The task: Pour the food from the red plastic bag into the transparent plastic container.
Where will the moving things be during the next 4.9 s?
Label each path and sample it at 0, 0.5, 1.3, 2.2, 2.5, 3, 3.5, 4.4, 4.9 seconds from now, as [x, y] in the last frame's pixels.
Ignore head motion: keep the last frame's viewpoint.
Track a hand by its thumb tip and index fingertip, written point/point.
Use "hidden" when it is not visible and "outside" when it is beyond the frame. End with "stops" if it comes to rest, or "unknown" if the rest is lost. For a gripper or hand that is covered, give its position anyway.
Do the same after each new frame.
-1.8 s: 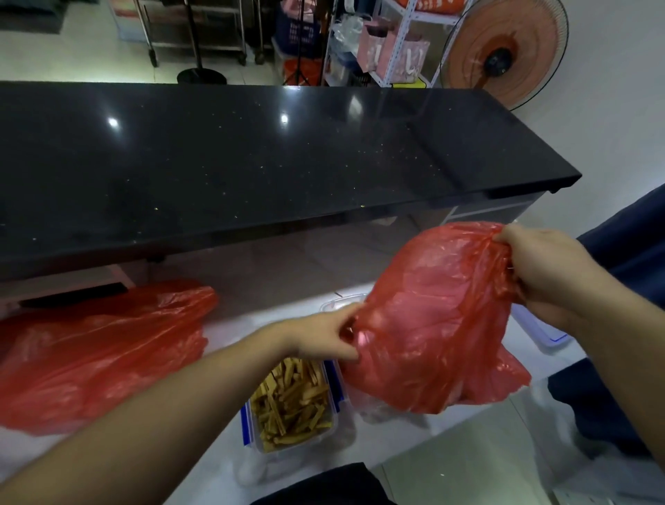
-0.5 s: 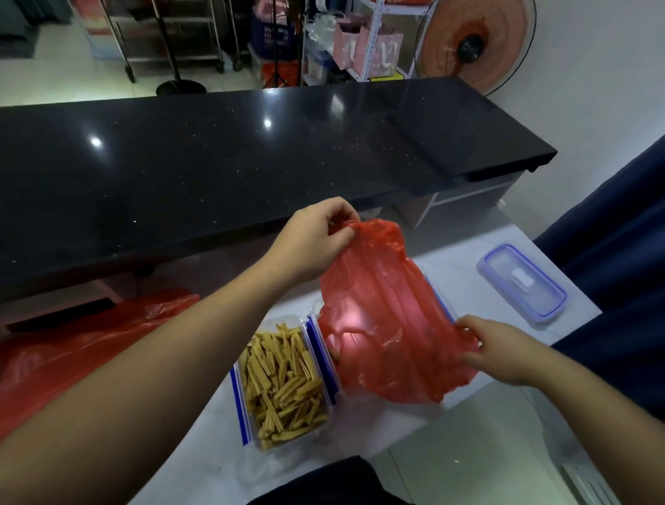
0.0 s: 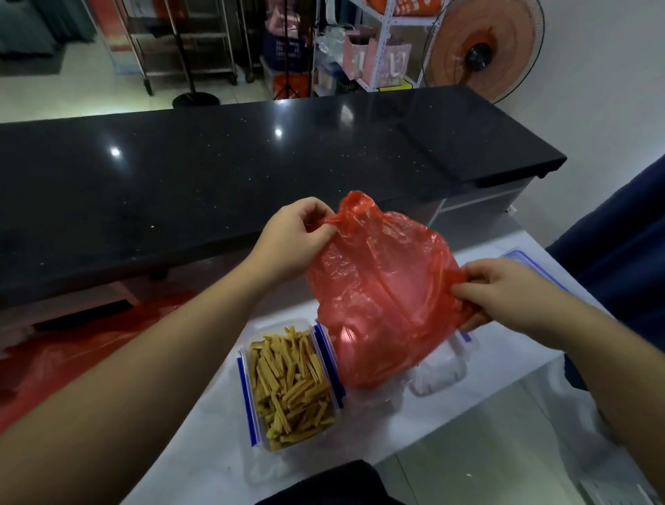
red plastic bag: [382, 288] [391, 255] [420, 223] [404, 239] [413, 225] [421, 194] [413, 223] [408, 261] [362, 321]
left hand: [337, 222]/[337, 224] [337, 200]/[337, 200] [364, 170]/[370, 171] [351, 188]/[353, 186] [354, 166]/[356, 164] [347, 145]/[348, 144] [351, 152]/[354, 152] [426, 201]/[384, 163] [311, 281]/[297, 215]
right hand: [456, 290]/[447, 298] [456, 210]/[441, 233] [483, 142]/[464, 169] [462, 185]/[462, 205] [471, 150]/[474, 171] [489, 92]/[505, 119] [468, 141]/[470, 165] [442, 150]/[421, 166] [351, 210]/[341, 209]

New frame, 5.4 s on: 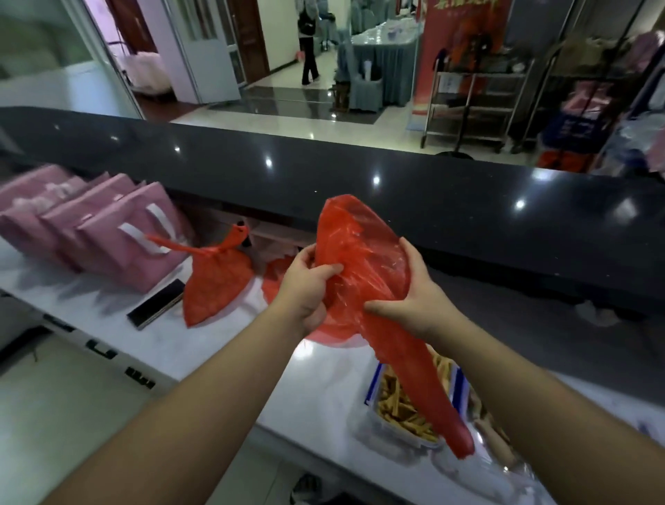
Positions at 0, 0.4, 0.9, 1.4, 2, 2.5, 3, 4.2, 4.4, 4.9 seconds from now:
red plastic bag: [366, 286] [314, 274] [307, 304] [314, 305] [303, 296] [291, 285] [283, 285] [286, 275] stops
red plastic bag: [216, 279] [216, 279] [216, 279] [216, 279] [216, 279] [216, 279] [220, 275] [291, 334] stops
red plastic bag: [281, 281] [281, 281] [281, 281] [333, 280] [315, 268] [284, 252] stops
left hand: [342, 265]/[329, 247] [290, 263]/[284, 261] [285, 307]/[296, 271] [274, 308]/[283, 304] [269, 280]/[277, 271] [245, 283]/[246, 279] [210, 260]/[210, 266] [279, 299]/[278, 297] [283, 297]/[286, 294] [280, 296]/[279, 296]
right hand: [359, 306]/[400, 236] [322, 263]/[311, 239] [318, 294]/[310, 280] [319, 330]/[314, 296] [317, 304]/[315, 277] [292, 293]/[301, 260] [285, 292]/[292, 274] [303, 323]/[305, 298] [297, 321]/[301, 310] [313, 317]/[312, 319]

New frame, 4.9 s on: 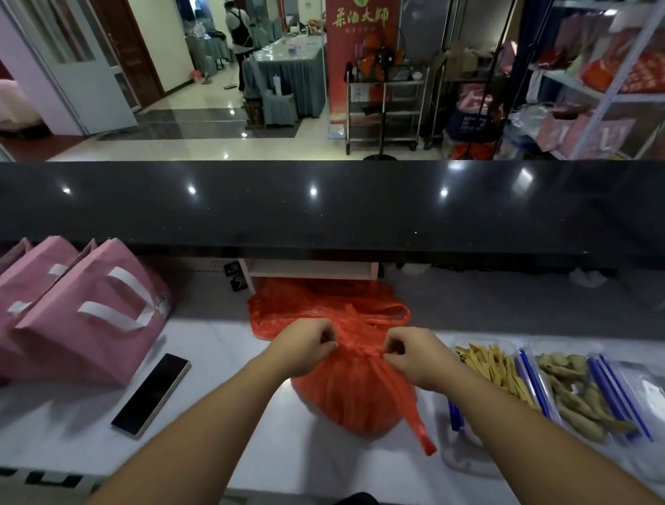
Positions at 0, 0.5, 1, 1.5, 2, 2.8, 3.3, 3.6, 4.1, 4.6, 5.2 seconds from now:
red plastic bag: [353, 380] [351, 375] [350, 358] [344, 359] [346, 361] [387, 330] [560, 352] outside outside outside outside
left hand: [335, 342]/[333, 342] [341, 344]/[337, 319] [325, 296]/[313, 304] [321, 252]/[325, 258] [360, 263]/[373, 245] [436, 186]/[447, 187] outside outside outside outside outside
right hand: [387, 355]/[388, 357] [399, 346]/[389, 342] [406, 308]/[396, 313] [396, 268]/[386, 282] [382, 260]/[375, 281] [443, 388]/[439, 376] [558, 463]/[526, 448] outside outside outside outside

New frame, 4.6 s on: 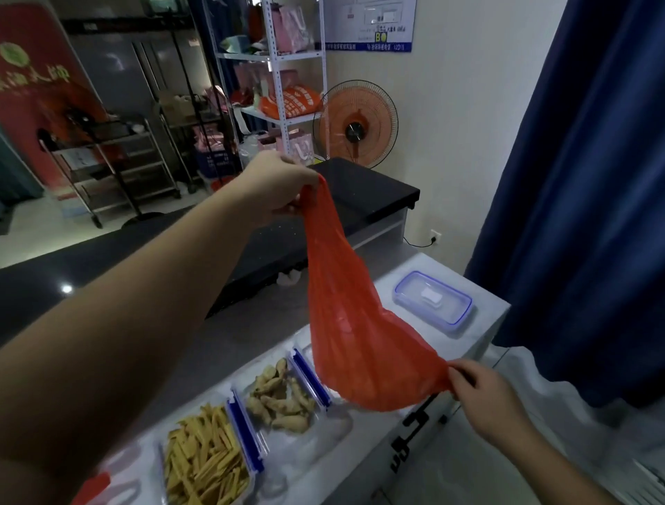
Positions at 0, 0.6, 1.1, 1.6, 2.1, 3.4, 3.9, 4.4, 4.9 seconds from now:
red plastic bag: [359, 333] [376, 323] [352, 324] [327, 305] [387, 294] [384, 335] [382, 322] [382, 305] [378, 314]
left hand: [319, 181]/[314, 185] [293, 234]/[294, 235] [274, 245]/[274, 246] [257, 222]/[256, 222] [292, 236]/[295, 235] [328, 339]/[329, 332] [309, 330]/[324, 317] [382, 338]/[374, 314] [348, 305]/[351, 308]
right hand: [449, 371]/[436, 372] [481, 308]/[462, 307] [439, 305]/[426, 313] [413, 290]/[401, 298] [477, 235]/[461, 241] [402, 239]/[390, 249] [413, 239]/[403, 245] [415, 238]/[409, 247] [422, 234]/[411, 239]

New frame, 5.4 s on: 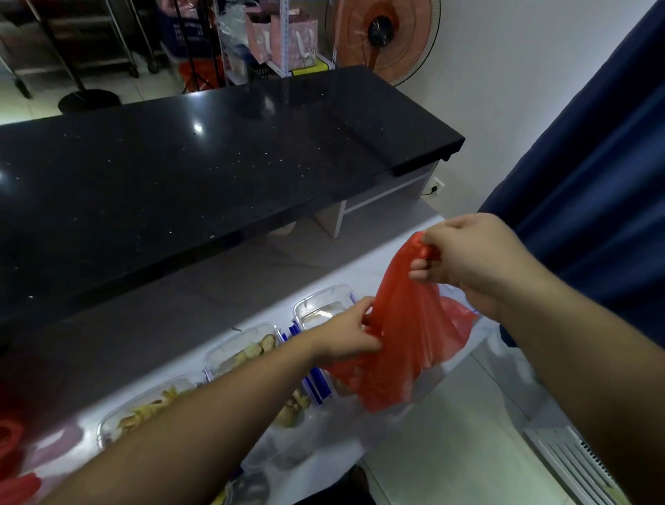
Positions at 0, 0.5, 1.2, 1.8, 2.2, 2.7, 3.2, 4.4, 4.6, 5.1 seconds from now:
red plastic bag: [410, 328] [389, 323] [381, 321] [366, 309] [353, 295] [358, 264] [359, 240] [232, 256] [153, 306] outside
left hand: [378, 345]/[393, 312] [372, 297]/[378, 316] [355, 275]/[363, 293] [326, 262]/[334, 275] [321, 262]/[325, 266] [383, 285]/[365, 254] [351, 256]/[355, 239] [215, 270]/[218, 257] [139, 325]/[144, 311] outside
right hand: [427, 242]/[416, 247] [429, 269]/[413, 270] [440, 294]/[437, 304] [431, 256]/[415, 266] [416, 230]/[402, 243] [422, 191]/[401, 200] [419, 195]/[408, 186] [324, 303]/[312, 281] [277, 328]/[263, 309] outside

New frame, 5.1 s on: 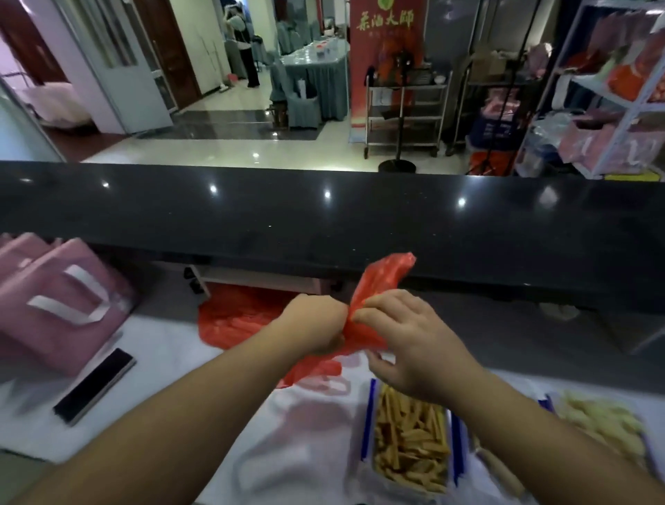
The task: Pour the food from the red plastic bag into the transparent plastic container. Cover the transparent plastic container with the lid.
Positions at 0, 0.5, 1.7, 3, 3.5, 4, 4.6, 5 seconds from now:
red plastic bag: [359, 318] [288, 338] [288, 344] [250, 323] stops
red plastic bag: [244, 299] [244, 299] [281, 301] stops
left hand: [345, 331]/[341, 323] [271, 327]/[275, 322] [255, 325]/[263, 312] [480, 394]/[486, 374] [626, 501]/[619, 461] outside/[657, 431] outside/[653, 440] [605, 453]/[584, 413]
right hand: [368, 356]/[355, 319] [309, 368]/[290, 332] [298, 334]/[296, 315] [583, 453]/[577, 424] outside outside outside outside

